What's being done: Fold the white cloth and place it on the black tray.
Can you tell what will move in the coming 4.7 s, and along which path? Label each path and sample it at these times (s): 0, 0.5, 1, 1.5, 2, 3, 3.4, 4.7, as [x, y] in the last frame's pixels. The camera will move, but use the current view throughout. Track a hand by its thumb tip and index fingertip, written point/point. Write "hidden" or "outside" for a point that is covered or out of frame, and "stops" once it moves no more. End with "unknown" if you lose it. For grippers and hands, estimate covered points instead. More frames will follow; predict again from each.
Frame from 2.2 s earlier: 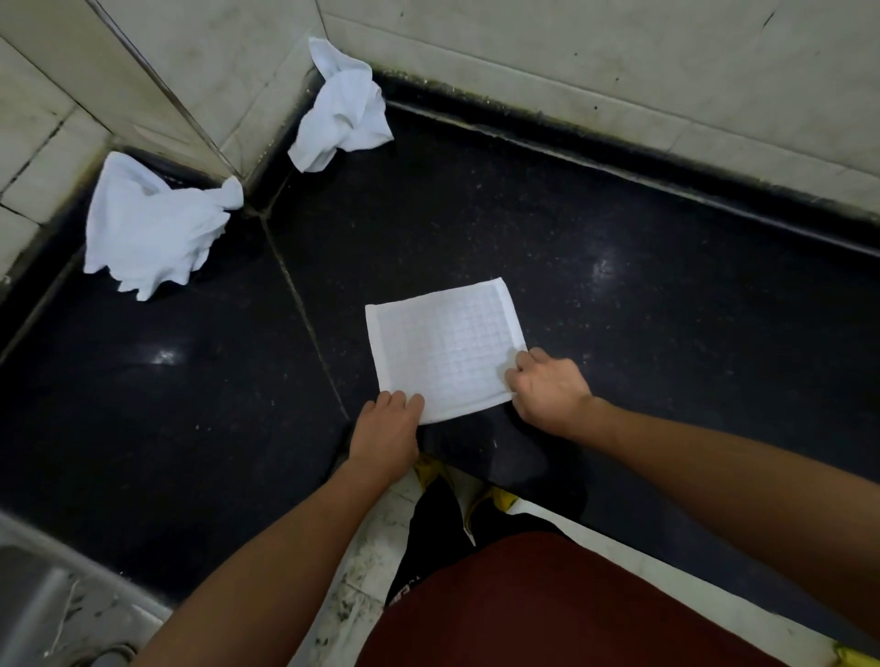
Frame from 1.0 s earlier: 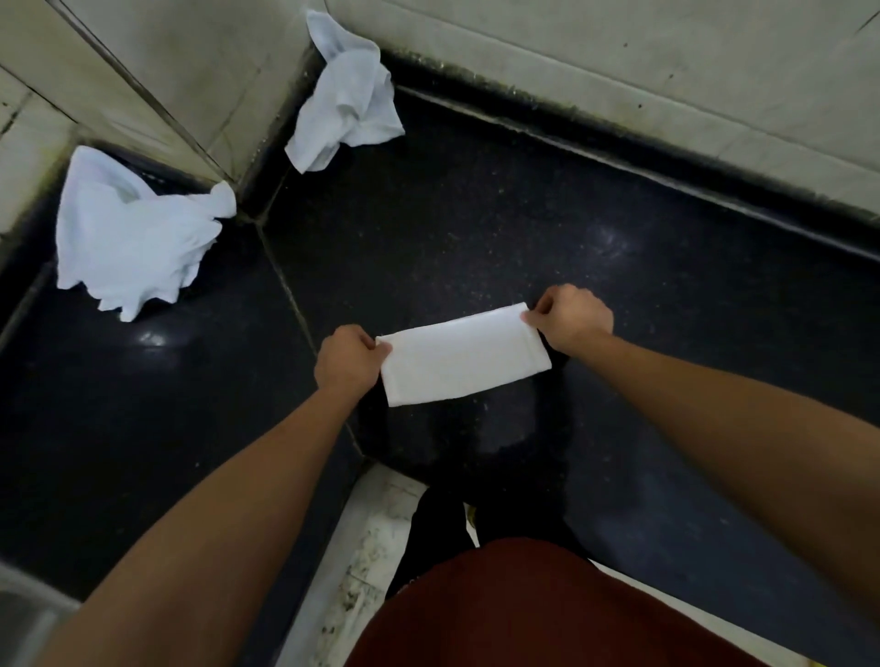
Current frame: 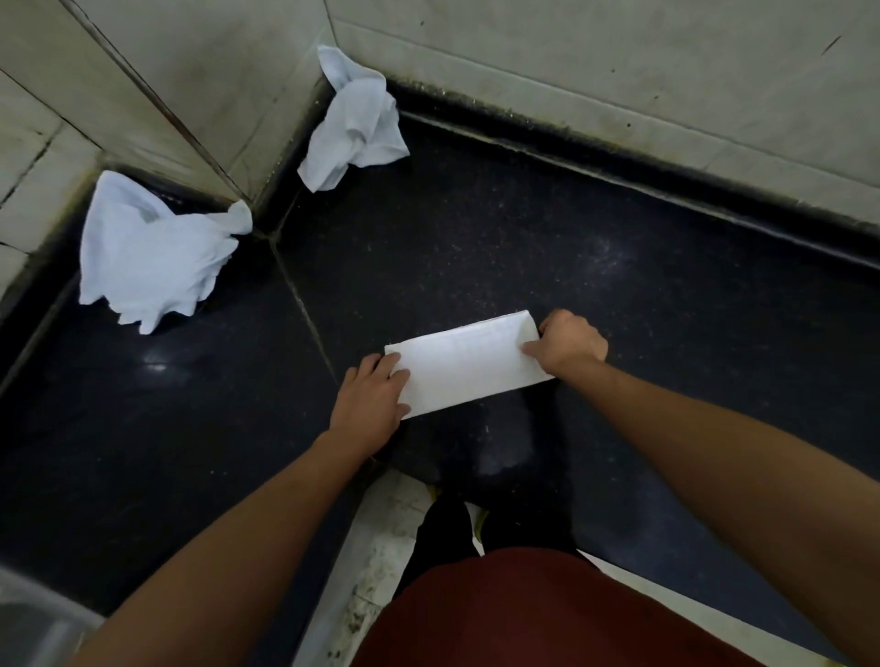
white square cloth: [465, 363] [441, 368] [432, 368] [429, 371] [427, 370] [425, 371] [432, 375] outside
left hand: [408, 400]/[407, 365] [375, 396]/[374, 364] [314, 430]/[308, 402] [399, 392]/[406, 368] [401, 395]/[404, 373] [391, 381]/[391, 373] [389, 347]/[392, 329] outside
right hand: [526, 345]/[546, 332] [477, 342]/[486, 328] [390, 384]/[403, 361] [451, 335]/[443, 335] [451, 414]/[457, 388] [465, 375]/[471, 374] [444, 339]/[447, 321] outside

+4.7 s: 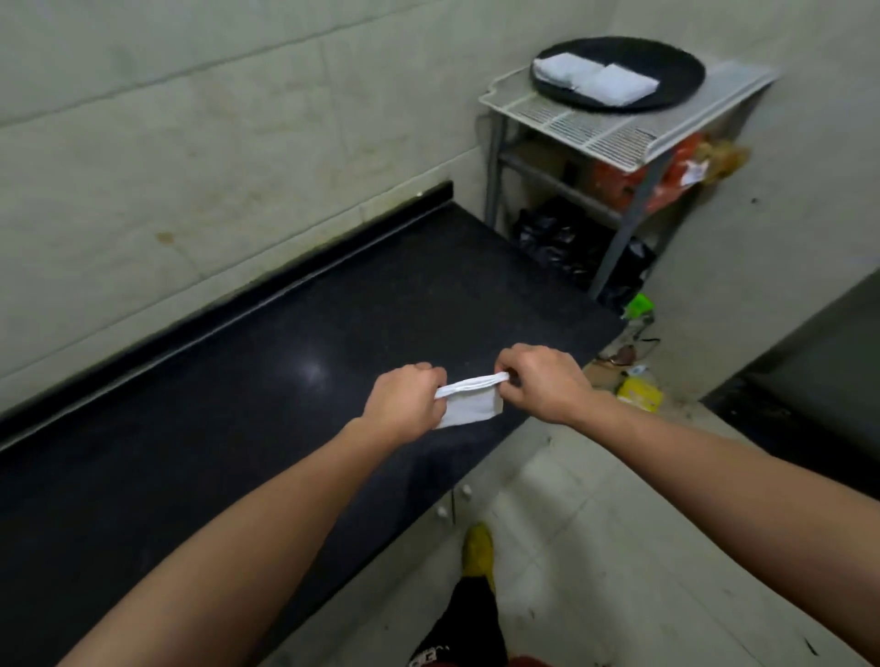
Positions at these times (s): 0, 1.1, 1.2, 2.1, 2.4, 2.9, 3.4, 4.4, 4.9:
white square cloth: [469, 402] [759, 64] [741, 51] [578, 55] [587, 44] [586, 46] [640, 15] hidden hidden
left hand: [442, 392]/[438, 392] [723, 63]/[721, 65] [707, 53]/[701, 56] [553, 55]/[545, 45] [563, 39]/[554, 36] [566, 65]/[551, 56] [597, 110]/[586, 114] outside outside
right hand: [502, 381]/[499, 376] [775, 47]/[778, 46] [751, 32]/[754, 31] [573, 47]/[574, 47] [582, 36]/[571, 33] [589, 42]/[575, 44] [630, 48]/[616, 53] [455, 599]/[426, 599] outside

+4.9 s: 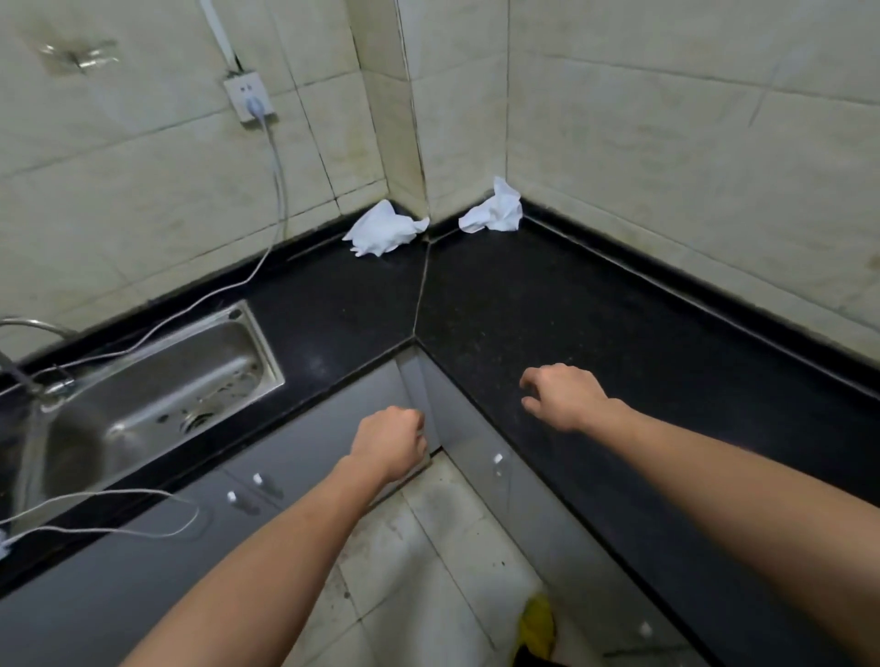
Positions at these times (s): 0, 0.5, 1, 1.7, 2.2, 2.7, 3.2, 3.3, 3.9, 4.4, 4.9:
white square cloth: hidden hidden hidden hidden [478, 261] [500, 336] [514, 323] [507, 313] [510, 321] [536, 319] [539, 317]
white square cloth: [494, 210] [494, 210] [494, 210] [488, 207] [494, 246] [523, 316] [507, 297] [489, 290] [452, 308] [446, 296] [446, 296]
left hand: [422, 432]/[415, 427] [437, 303]/[431, 307] [417, 244]/[413, 250] [414, 253]/[412, 258] [446, 263]/[444, 267] [484, 308]/[476, 309] [477, 276]/[471, 273] [459, 265]/[454, 262] [423, 287]/[421, 276] [478, 323]/[485, 324] [481, 316]/[488, 317]
right hand: [524, 398]/[522, 386] [513, 295]/[516, 291] [467, 234]/[469, 235] [471, 225]/[468, 223] [510, 264]/[509, 262] [543, 353]/[543, 353] [552, 333]/[554, 332] [547, 323]/[550, 323] [541, 312]/[547, 318] [556, 329]/[565, 326] [530, 349]/[539, 347]

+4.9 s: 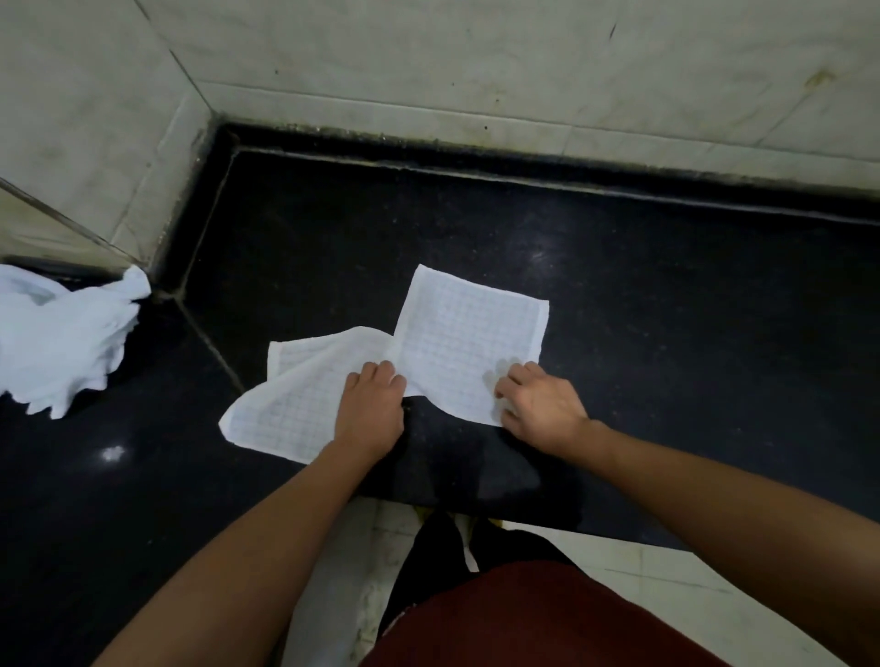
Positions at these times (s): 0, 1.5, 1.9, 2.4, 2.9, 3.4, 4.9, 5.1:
white square cloth: [470, 344] [479, 370] [474, 369] [480, 369] [480, 369] [442, 372] [440, 373] [455, 365]
left hand: [394, 397]/[398, 384] [412, 345]/[402, 351] [421, 347]/[418, 346] [418, 388]/[414, 372] [416, 392]/[420, 361] [347, 392]/[348, 370] [403, 364]/[408, 338] [428, 361]/[433, 309]
right hand: [503, 406]/[500, 386] [542, 328]/[544, 326] [525, 344]/[521, 338] [557, 363]/[563, 361] [539, 355]/[554, 361] [418, 369]/[422, 360] [456, 348]/[459, 343] [473, 356]/[473, 348]

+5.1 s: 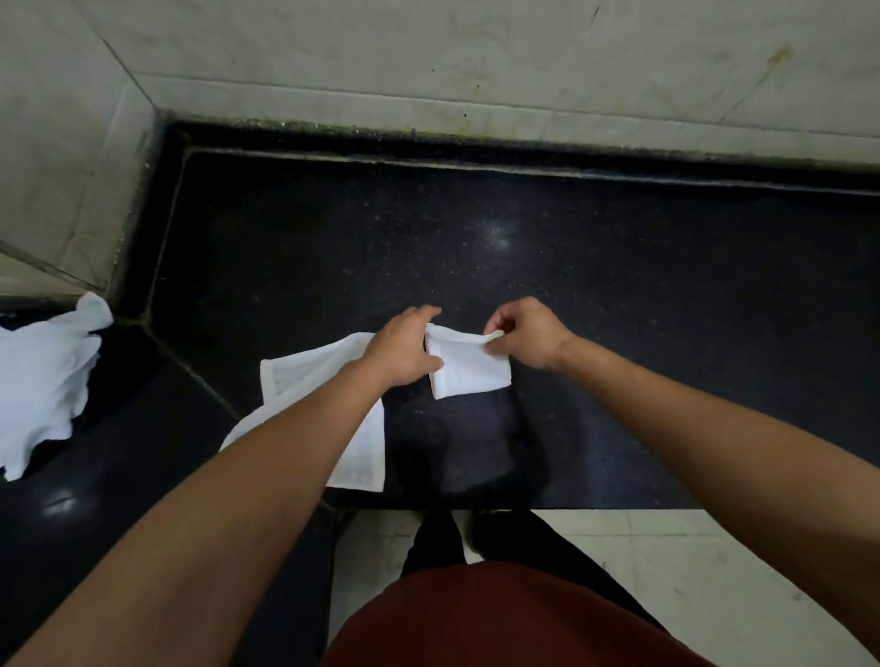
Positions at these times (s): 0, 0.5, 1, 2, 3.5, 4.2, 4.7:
white square cloth: [469, 362] [682, 401] outside outside outside outside outside
left hand: [439, 361]/[436, 306] [628, 373]/[630, 380] outside outside outside outside outside
right hand: [487, 350]/[488, 342] [699, 394]/[686, 381] outside outside outside outside outside

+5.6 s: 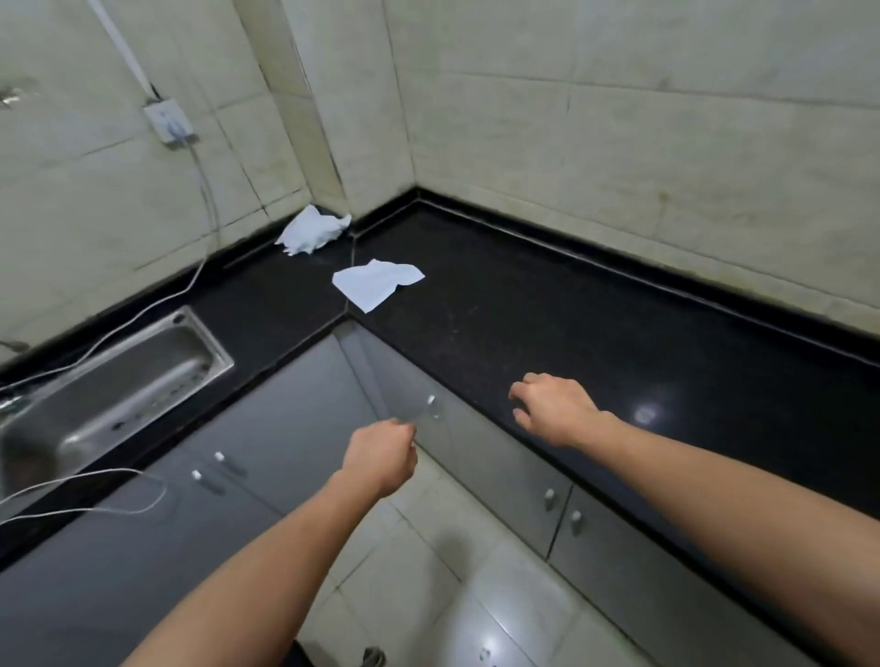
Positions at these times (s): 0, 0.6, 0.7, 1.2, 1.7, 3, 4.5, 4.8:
white square cloth: [374, 282] [374, 282] [374, 282] [374, 282] [380, 295] [384, 279] [391, 297] [383, 287]
left hand: [410, 441]/[405, 445] [370, 331]/[367, 333] [362, 318]/[359, 321] [347, 269]/[345, 272] [372, 258]/[373, 257] [343, 281]/[340, 276] [363, 277]/[359, 278] [354, 279]/[353, 279]
right hand: [514, 404]/[512, 395] [450, 308]/[452, 307] [439, 297]/[440, 296] [417, 277]/[421, 279] [416, 270]/[425, 274] [396, 302]/[396, 295] [419, 275]/[427, 279] [397, 274]/[401, 277]

